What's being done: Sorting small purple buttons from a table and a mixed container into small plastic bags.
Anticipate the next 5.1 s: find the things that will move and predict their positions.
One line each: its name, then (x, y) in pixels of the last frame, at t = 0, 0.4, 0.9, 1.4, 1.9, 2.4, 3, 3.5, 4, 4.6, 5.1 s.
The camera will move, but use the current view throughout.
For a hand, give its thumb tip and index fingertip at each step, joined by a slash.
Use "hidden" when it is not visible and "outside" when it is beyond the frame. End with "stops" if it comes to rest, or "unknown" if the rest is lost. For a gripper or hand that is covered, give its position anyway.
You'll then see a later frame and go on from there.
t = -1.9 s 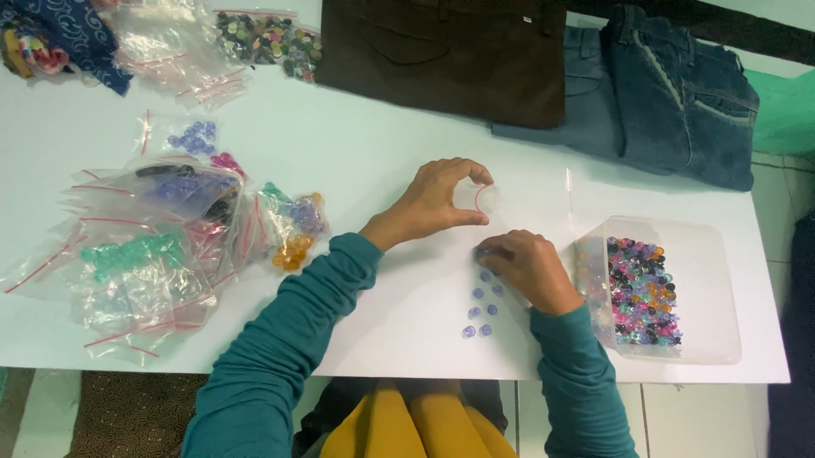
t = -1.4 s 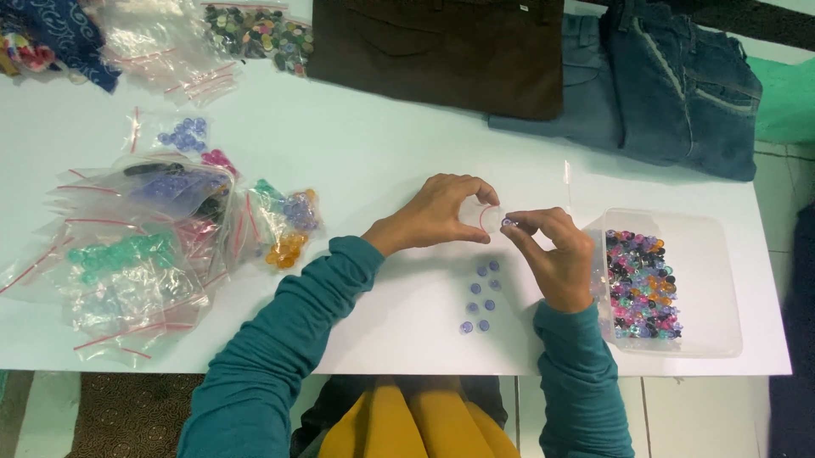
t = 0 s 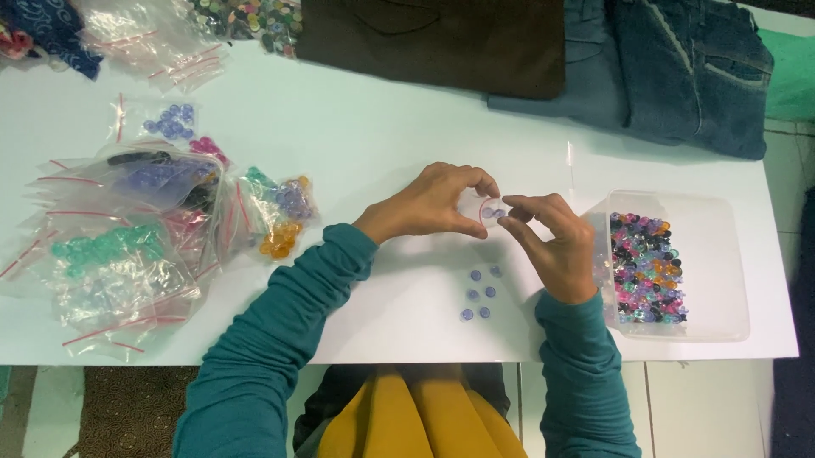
small clear zip bag: (481, 210) (456, 169) (462, 189) (476, 215) (476, 210) (487, 245) (486, 240) (485, 259) (483, 255) (450, 162) (475, 155)
pair of purple buttons: (481, 293) (481, 293) (481, 293) (481, 293) (483, 304) (518, 270) hidden hidden hidden hidden hidden
pair of purple buttons: (476, 313) (476, 313) (476, 313) (476, 313) (476, 313) (476, 313) (450, 318) (504, 317) hidden hidden hidden
left hand: (484, 238)/(493, 196) (469, 199)/(473, 152) (473, 219)/(478, 173) (481, 248)/(491, 204) (478, 240)/(486, 196) (483, 275)/(499, 232) (484, 273)/(502, 224) (490, 291)/(512, 240) (500, 272)/(521, 232) (433, 116)/(472, 122) (467, 163)/(467, 154)
right hand: (502, 217)/(507, 201) (503, 278)/(493, 255) (477, 276)/(468, 259) (504, 233)/(507, 217) (481, 322)/(484, 294) (518, 270)/(519, 258) (452, 314)/(457, 298) (506, 300)/(505, 292) (529, 249)/(530, 233) (464, 169)/(466, 145) (481, 167)/(475, 165)

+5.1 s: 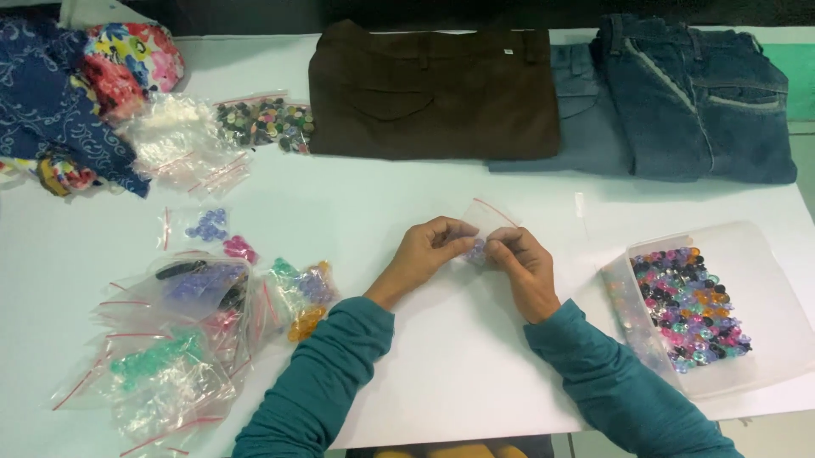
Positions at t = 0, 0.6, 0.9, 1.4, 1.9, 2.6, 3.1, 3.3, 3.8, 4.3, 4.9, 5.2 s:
small clear zip bag: (484, 232) (493, 236) (492, 241) (490, 241) (485, 250) (482, 259) (453, 242) (410, 254) (300, 287) (318, 284) stops
left hand: (476, 243)/(476, 231) (479, 254)/(478, 243) (476, 255)/(474, 250) (483, 258)/(477, 255) (484, 256)/(478, 254) (473, 248)/(474, 242) (442, 234)/(444, 210) (417, 256)/(400, 217) (314, 343)/(317, 332) (396, 342)/(399, 330) (667, 379)/(679, 369) (640, 282)/(646, 282)
right hand: (492, 243)/(486, 240) (488, 247)/(486, 244) (479, 250)/(479, 243) (498, 240)/(492, 242) (500, 242)/(491, 245) (489, 250)/(485, 244) (459, 251)/(449, 240) (420, 263)/(427, 282) (298, 345)/(284, 302) (371, 322)/(359, 286) (694, 348)/(678, 330) (688, 301)/(677, 292)

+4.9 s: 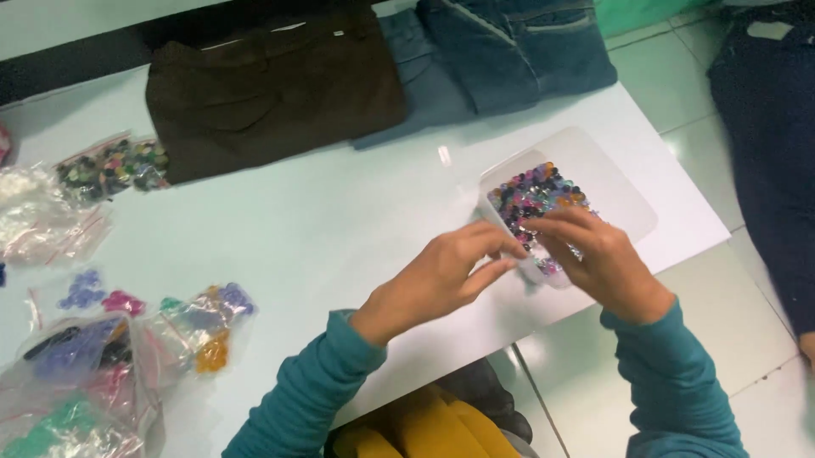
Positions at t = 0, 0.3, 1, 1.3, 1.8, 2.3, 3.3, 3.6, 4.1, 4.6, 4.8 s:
pink button: hidden hidden hidden (502, 199) (371, 261) hidden hidden hidden (370, 264) stops
pink button: hidden hidden hidden (509, 197) (379, 261) hidden hidden hidden (381, 263) stops
pink button: hidden hidden hidden hidden hidden hidden hidden (495, 214) (377, 289) hidden hidden
left hand: (512, 266)/(521, 255) (515, 199)/(519, 198) (519, 195)/(518, 192) (498, 200)/(498, 193) (365, 267)/(365, 259) (505, 205)/(511, 195) (512, 190)/(516, 191) (485, 220)/(487, 209) (370, 292)/(368, 285) (384, 274)/(385, 265) (460, 243)/(467, 234)
right hand: (542, 235)/(525, 224) (551, 201)/(542, 197) (544, 207)/(534, 198) (519, 205)/(511, 195) (384, 259)/(379, 253) (539, 190)/(526, 183) (555, 207)/(542, 204) (531, 211)/(521, 201) (396, 291)/(388, 281) (414, 295)/(409, 284) (501, 249)/(496, 244)

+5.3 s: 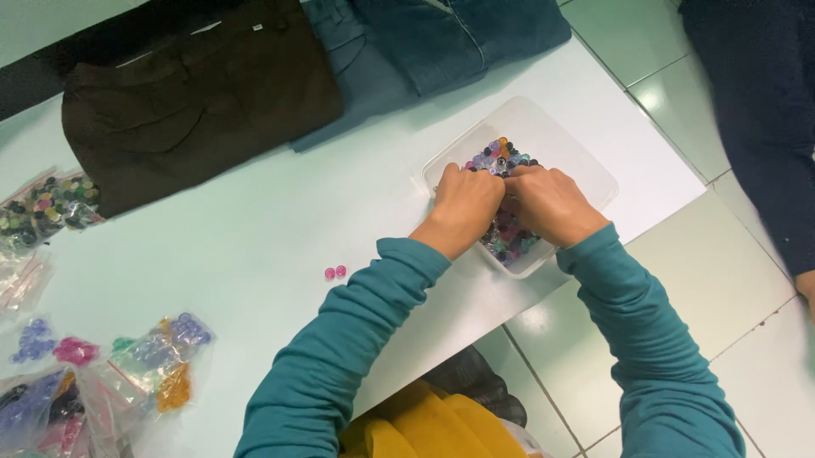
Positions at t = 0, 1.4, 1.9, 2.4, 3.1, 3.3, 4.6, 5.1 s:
left hand: (476, 202)/(481, 209) (338, 324)/(336, 319) (363, 290)/(366, 276) (475, 213)/(479, 217) (473, 207)/(478, 208) (465, 206)/(465, 203) (344, 341)/(344, 325) (479, 240)/(478, 245)
right hand: (517, 208)/(507, 206) (353, 313)/(344, 312) (421, 289)/(412, 285) (515, 230)/(513, 226) (514, 228)/(511, 221) (500, 238)/(503, 231) (373, 333)/(366, 326) (516, 247)/(506, 239)

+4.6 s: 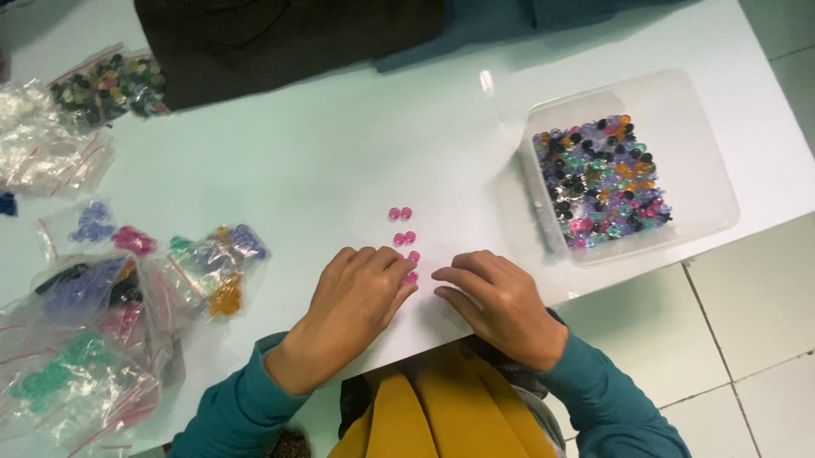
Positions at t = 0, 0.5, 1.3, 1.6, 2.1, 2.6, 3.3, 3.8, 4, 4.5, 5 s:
pink button: hidden hidden hidden hidden (377, 182) (387, 191) (387, 204) stops
left hand: (411, 285)/(411, 269) (571, 209)/(571, 214) (569, 199)/(577, 203) (561, 179)/(569, 196) (379, 186)/(379, 175) (389, 196)/(385, 184) (373, 180)/(376, 179) (127, 174)/(56, 131) (46, 197)/(26, 181) (14, 214)/(46, 209) (144, 174)/(180, 148)
right hand: (443, 284)/(438, 275) (613, 225)/(602, 213) (600, 217)/(617, 217) (597, 188)/(604, 168) (417, 195)/(407, 183) (407, 191)/(404, 181) (400, 180)/(393, 167) (180, 143)/(167, 135) (116, 154)/(90, 142) (118, 160)/(115, 149) (245, 145)/(251, 135)

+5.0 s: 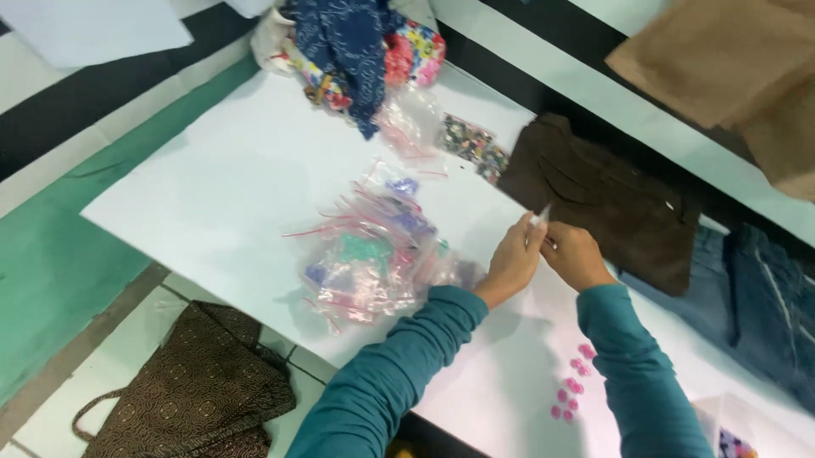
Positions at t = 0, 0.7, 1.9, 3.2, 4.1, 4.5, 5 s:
small clear zip bag: (540, 221) (623, 319) (635, 341) (622, 336) (618, 346) (613, 307) (624, 342)
pink button: (609, 370) (609, 370) (609, 370) (609, 370) (609, 370) (609, 370) (660, 355)
pink button: (616, 376) (616, 376) (616, 376) (616, 376) (616, 376) (635, 368) (662, 357)
left hand: (543, 221)/(528, 215) (623, 337)/(637, 314) (651, 375)/(664, 328) (633, 356)/(644, 320) (629, 368)/(642, 335) (633, 324)/(627, 293) (639, 365)/(642, 328)
right hand: (536, 240)/(537, 238) (644, 329)/(641, 319) (643, 358)/(647, 360) (623, 364)/(624, 354) (660, 358)/(664, 345) (637, 374)/(633, 360) (658, 360)/(662, 346)

